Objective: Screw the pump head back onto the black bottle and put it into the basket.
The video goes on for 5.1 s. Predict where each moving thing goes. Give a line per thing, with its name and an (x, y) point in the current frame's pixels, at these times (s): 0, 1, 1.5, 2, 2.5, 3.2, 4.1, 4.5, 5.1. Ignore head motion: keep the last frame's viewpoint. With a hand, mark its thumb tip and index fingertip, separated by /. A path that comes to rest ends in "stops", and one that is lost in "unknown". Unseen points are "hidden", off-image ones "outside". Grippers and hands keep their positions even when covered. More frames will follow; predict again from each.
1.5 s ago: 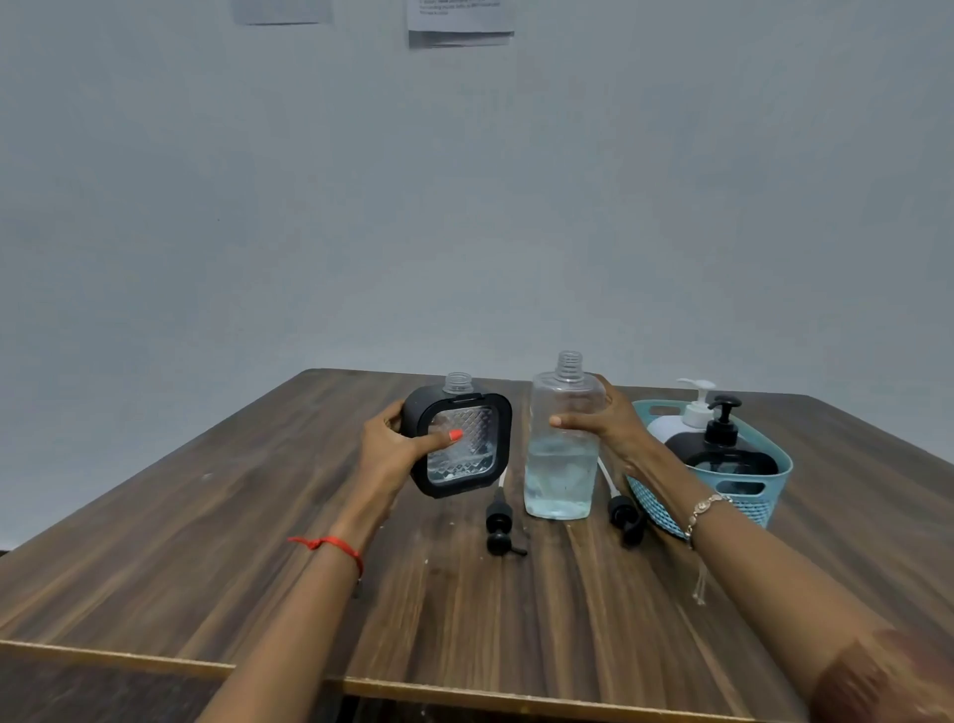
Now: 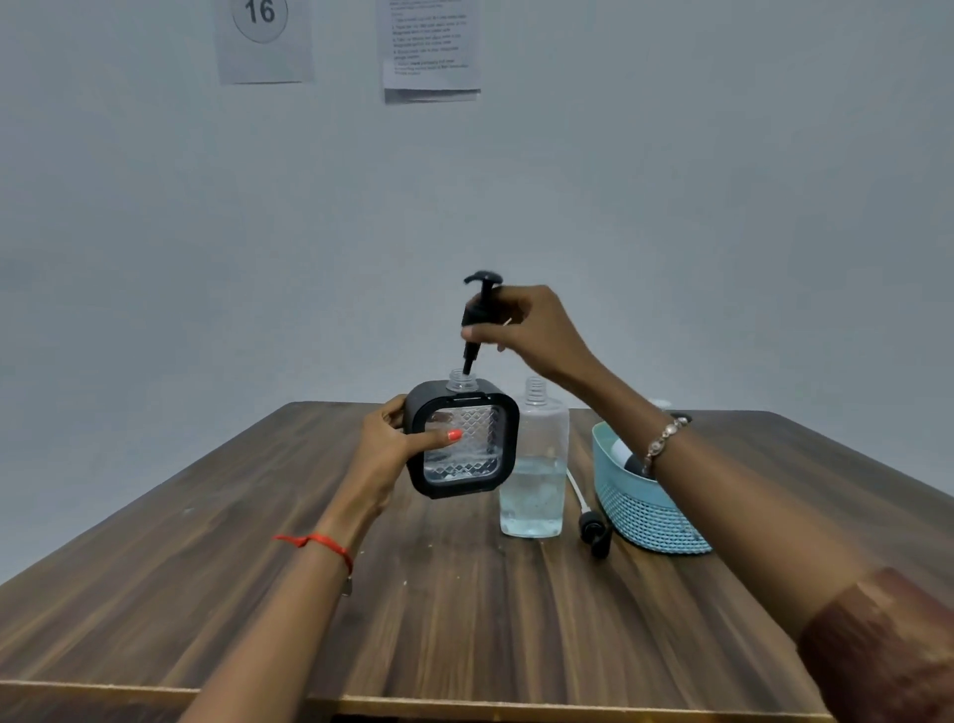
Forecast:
black square bottle with clear window: (462, 438) (501, 449) (502, 450) (505, 454) (538, 428) (652, 326) (643, 394) (632, 421) (633, 437)
black pump head with short black stem: (481, 310) (504, 375) (502, 376) (511, 379) (539, 348) (659, 269) (646, 358) (645, 390) (640, 412)
left hand: (456, 439)/(444, 401) (494, 447)/(485, 411) (497, 451)/(485, 413) (501, 453)/(489, 417) (537, 422)/(517, 389) (644, 323)/(620, 291) (627, 393)/(610, 374) (633, 427)/(628, 424) (624, 429)/(613, 437)
right hand: (466, 332)/(465, 320) (499, 389)/(494, 378) (491, 385)/(492, 386) (489, 397)/(494, 391) (539, 379)/(533, 359) (681, 325)/(676, 286) (665, 401)/(662, 377) (668, 432)/(664, 417) (694, 435)/(688, 439)

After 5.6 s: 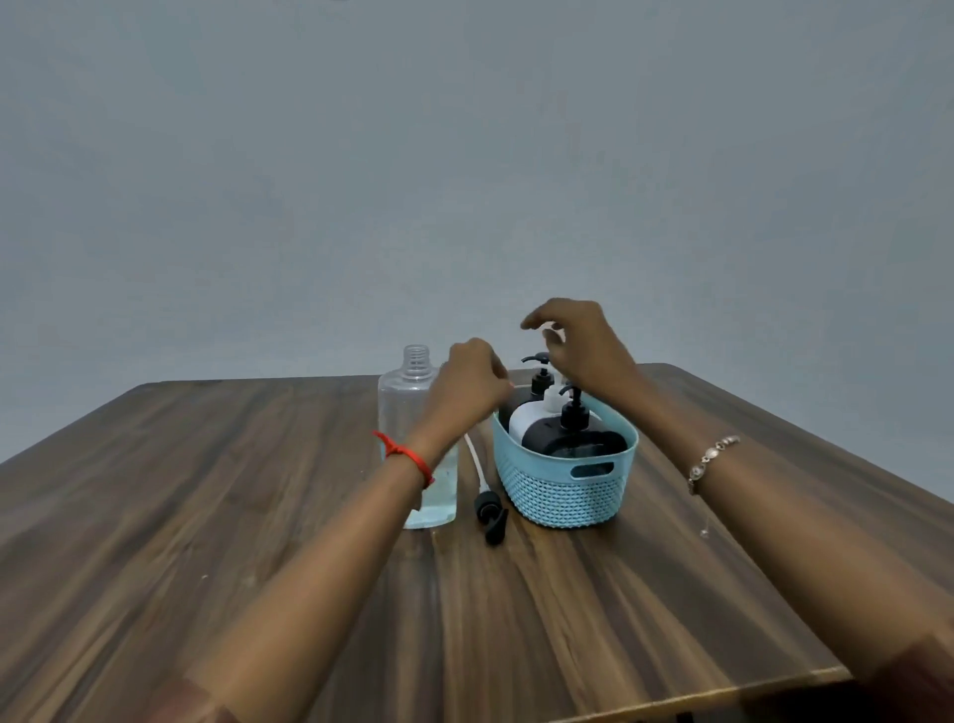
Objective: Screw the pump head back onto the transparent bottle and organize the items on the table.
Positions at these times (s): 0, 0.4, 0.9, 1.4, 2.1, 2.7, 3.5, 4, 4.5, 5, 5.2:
black pump head with long white tube: (489, 507) (490, 515) (476, 466) (550, 138) (416, 280) (417, 337) stops
left hand: (501, 383)/(502, 384) (397, 363)/(376, 344) (394, 409)/(354, 368) (421, 402)/(381, 359) (434, 390)/(386, 351) (436, 398)/(397, 360) stops
right hand: (559, 331)/(525, 324) (486, 482)/(468, 482) (472, 479)/(460, 475) (533, 130)/(519, 139) (397, 290)/(409, 294) (390, 345)/(417, 342) (387, 357)/(417, 343) (403, 354)/(402, 344) (388, 362)/(419, 344) (388, 354)/(414, 347) (391, 359)/(409, 347)

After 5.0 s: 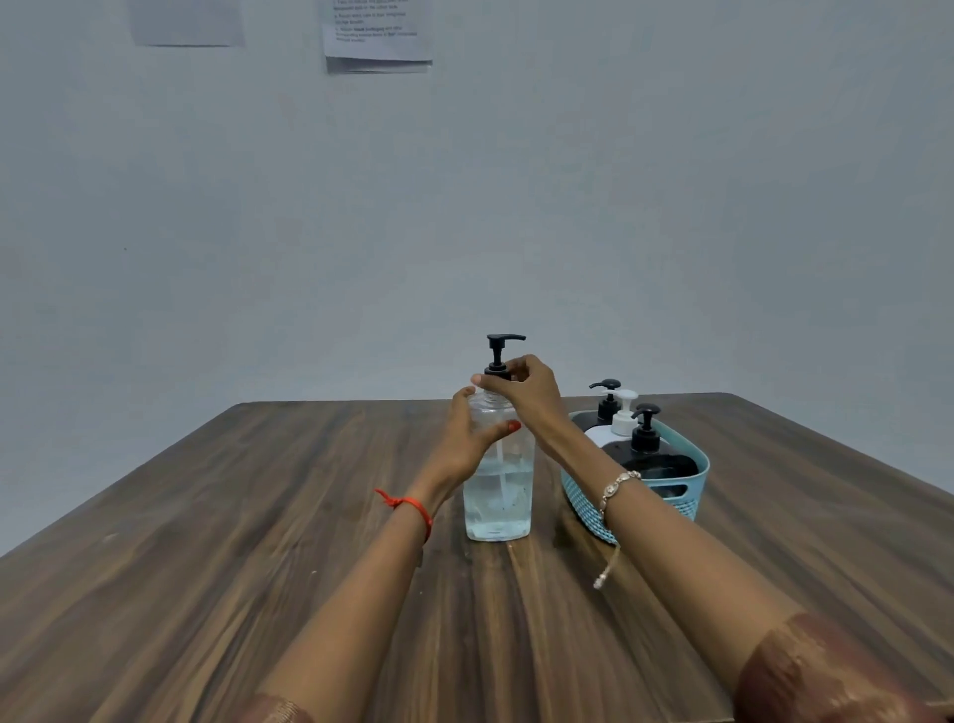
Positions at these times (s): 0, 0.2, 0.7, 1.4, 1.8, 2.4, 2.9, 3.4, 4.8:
tall transparent bottle: (498, 470) (498, 469) (499, 468) (499, 469) (499, 461) (521, 348) (644, 264) (629, 370) (640, 382)
black pump head with long white tube: (498, 368) (499, 368) (498, 368) (498, 369) (498, 372) (518, 237) (649, 176) (631, 318) (644, 327)
left hand: (518, 419)/(479, 383) (519, 421)/(480, 386) (516, 420)/(482, 383) (511, 422)/(470, 388) (489, 465)/(479, 441) (499, 374)/(506, 367) (622, 287)/(635, 279) (614, 385)/(629, 379) (582, 460)/(599, 466)
right hand: (476, 378)/(496, 373) (478, 383)/(492, 373) (470, 382)/(490, 375) (476, 377)/(484, 373) (486, 437)/(511, 409) (533, 368)/(547, 333) (659, 285)/(659, 253) (644, 386)/(643, 365) (670, 454)/(660, 453)

